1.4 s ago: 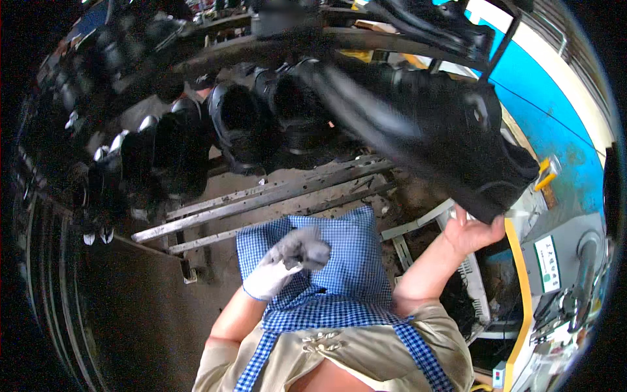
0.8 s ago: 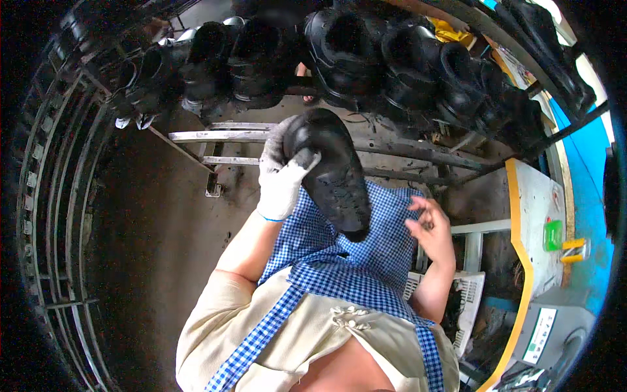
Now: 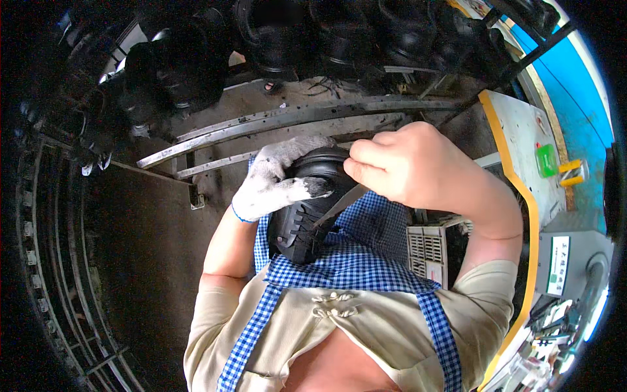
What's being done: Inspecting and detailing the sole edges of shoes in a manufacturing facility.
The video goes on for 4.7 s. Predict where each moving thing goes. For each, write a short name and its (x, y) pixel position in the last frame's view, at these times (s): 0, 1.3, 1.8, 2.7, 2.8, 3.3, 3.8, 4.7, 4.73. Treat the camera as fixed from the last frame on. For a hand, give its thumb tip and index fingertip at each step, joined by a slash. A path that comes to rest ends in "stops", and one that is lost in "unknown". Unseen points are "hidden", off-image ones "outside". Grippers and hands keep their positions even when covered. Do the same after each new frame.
black leather shoe: (309, 204) (289, 179) (335, 153) (311, 159) (314, 160) (276, 127) (326, 179) (322, 163) (321, 164)
yellow-handled trimming knife: (345, 202) hidden (409, 145) (381, 160) (378, 162) (365, 169) hidden hidden hidden
left hand: (321, 193)/(329, 154) (200, 157)/(216, 145) (289, 178)/(302, 173) (331, 178)/(335, 157) (330, 182)/(336, 162) (272, 156)/(268, 134) (348, 229)/(360, 213) (275, 170)/(251, 108) (276, 173)/(252, 108)
right hand: (369, 176)/(365, 167) (353, 228)/(364, 168) (363, 179)/(388, 122) (351, 152)/(354, 146) (350, 152)/(357, 146) (333, 184)/(338, 159) (355, 235)/(364, 164) (389, 205)/(404, 159) (387, 204)/(403, 160)

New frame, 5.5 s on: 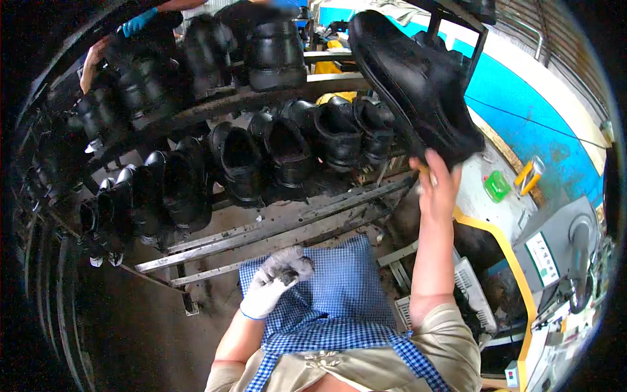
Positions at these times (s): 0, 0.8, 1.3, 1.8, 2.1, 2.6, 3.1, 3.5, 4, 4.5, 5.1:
black leather shoe: (416, 88) (338, 60) stops
black leather shoe: (274, 54) (274, 54) (286, 48) (291, 233) (273, 256) (281, 289) (265, 291) (243, 282) (272, 296) stops
yellow-handled trimming knife: (425, 173) (392, 70) (299, 48) (308, 137) (314, 188) (321, 253) (331, 257) (329, 267) (307, 260) stops
left hand: (292, 280)/(297, 251) (276, 285)/(278, 270) (285, 283)/(290, 267) (226, 250)/(248, 220) (243, 240)/(228, 221) (273, 277)/(262, 243) (263, 283)/(247, 247) (222, 266)/(202, 244) (275, 284)/(261, 253) stops
right hand: (428, 155)/(439, 137) (370, 74)/(387, 69) (288, 85)/(308, 55) (367, 311)/(368, 298) (349, 300)/(340, 290) (307, 259)/(296, 251) (317, 271)/(309, 253) (321, 278)/(310, 255) (320, 265)/(302, 261) stops

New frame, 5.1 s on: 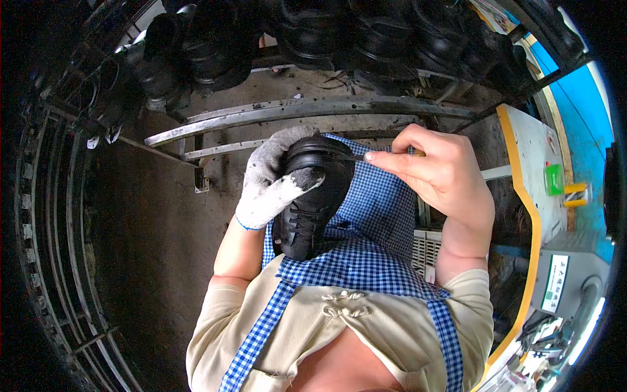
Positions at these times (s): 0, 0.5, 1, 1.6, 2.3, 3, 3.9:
black leather shoe: (312, 196) (315, 195) (318, 192) (264, 169) (348, 148) (374, 161) outside
yellow-handled trimming knife: (372, 157) (355, 156) (367, 156) (379, 168) (406, 153) hidden hidden
left hand: (319, 180)/(309, 134) (318, 179)/(311, 136) (317, 177)/(309, 134) (219, 145)/(216, 120) (257, 180)/(278, 174) (249, 169)/(266, 137) (289, 191)/(295, 175)
right hand: (391, 168)/(374, 157) (371, 172)/(354, 157) (385, 171)/(369, 156) (365, 182)/(367, 141) (363, 196)/(387, 124) (427, 208)/(429, 150) outside

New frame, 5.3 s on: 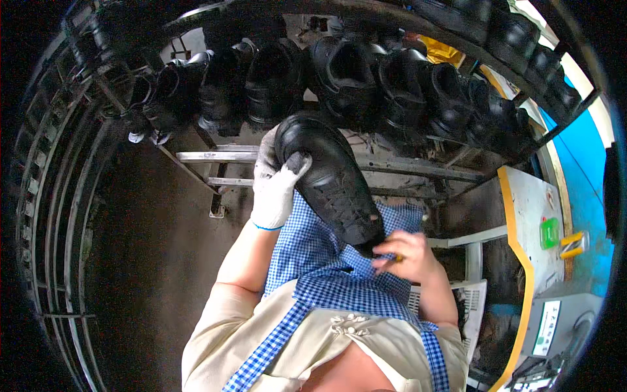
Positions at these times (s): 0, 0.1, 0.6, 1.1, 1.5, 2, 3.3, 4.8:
black leather shoe: (330, 181) (327, 190) (345, 225) (345, 221) (345, 220) (346, 220) (358, 201) (371, 196)
yellow-handled trimming knife: (392, 258) (400, 240) (388, 202) (384, 196) (387, 195) (386, 192) hidden hidden
left hand: (303, 155)/(286, 125) (318, 174)/(300, 130) (339, 215)/(341, 171) (335, 208)/(336, 170) (335, 209)/(335, 172) (338, 210)/(338, 173) (276, 191)/(289, 183) (371, 235)/(384, 219)
right hand: (377, 265)/(379, 252) (382, 244)/(385, 231) (379, 201)/(375, 181) (395, 209)/(380, 194) (403, 209)/(386, 194) (403, 207)/(388, 193) (365, 245)/(403, 185) (374, 244)/(395, 184)

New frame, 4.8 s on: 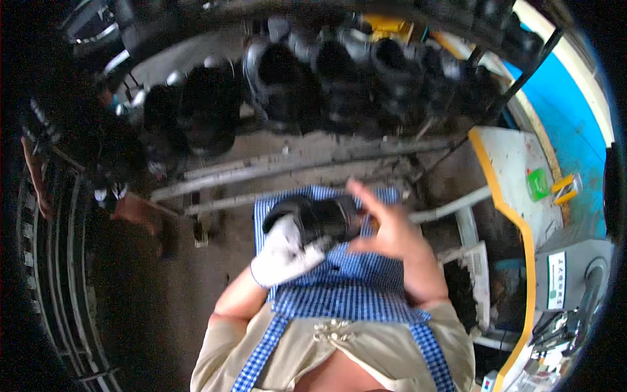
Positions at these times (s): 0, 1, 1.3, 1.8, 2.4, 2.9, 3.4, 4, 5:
black leather shoe: (313, 218) outside outside outside stops
black leather shoe: hidden (95, 7) (95, 7) (130, 38) (279, 196) (287, 224) (301, 252) (309, 262) (286, 237)
yellow-handled trimming knife: hidden hidden hidden (268, 159) (322, 189) (343, 201) (338, 255) (347, 253) (380, 249)
left hand: (336, 245)/(347, 225) (259, 229)/(254, 201) (147, 87)/(112, 47) (191, 98)/(169, 59) (227, 182)/(198, 140) (273, 232)/(254, 174) (311, 246)/(308, 198) (332, 258)/(339, 212) (197, 223)/(216, 205)
right hand: (347, 249)/(352, 183) (298, 9)/outside (285, 3)/outside (263, 103)/(222, 112) (321, 204)/(302, 208) (333, 210)/(325, 211) (348, 227)/(326, 220) (358, 239)/(362, 226) (348, 272)/(354, 209)

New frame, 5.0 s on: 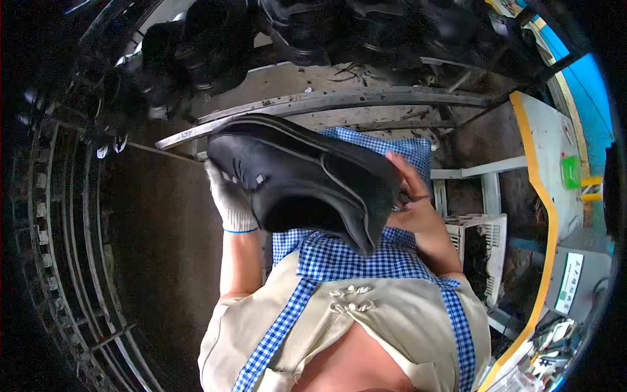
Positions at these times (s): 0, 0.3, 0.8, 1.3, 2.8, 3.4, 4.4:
black leather shoe: (306, 178) (326, 149) (337, 168) outside outside outside hidden
yellow-handled trimming knife: (411, 199) (402, 149) (443, 139) hidden (342, 171) (378, 147) (398, 150)
left hand: (207, 164)/(229, 144) (273, 176)/(293, 169) (244, 186)/(248, 166) (254, 190)/(246, 152) (327, 181)/(331, 175) (309, 203)/(309, 200) (268, 180)/(266, 162)
right hand: (373, 222)/(386, 150) (355, 191)/(387, 115) (410, 209)/(411, 134) (289, 64)/outside (346, 176)/(346, 167) (378, 154)/(380, 152) (396, 156)/(401, 155)

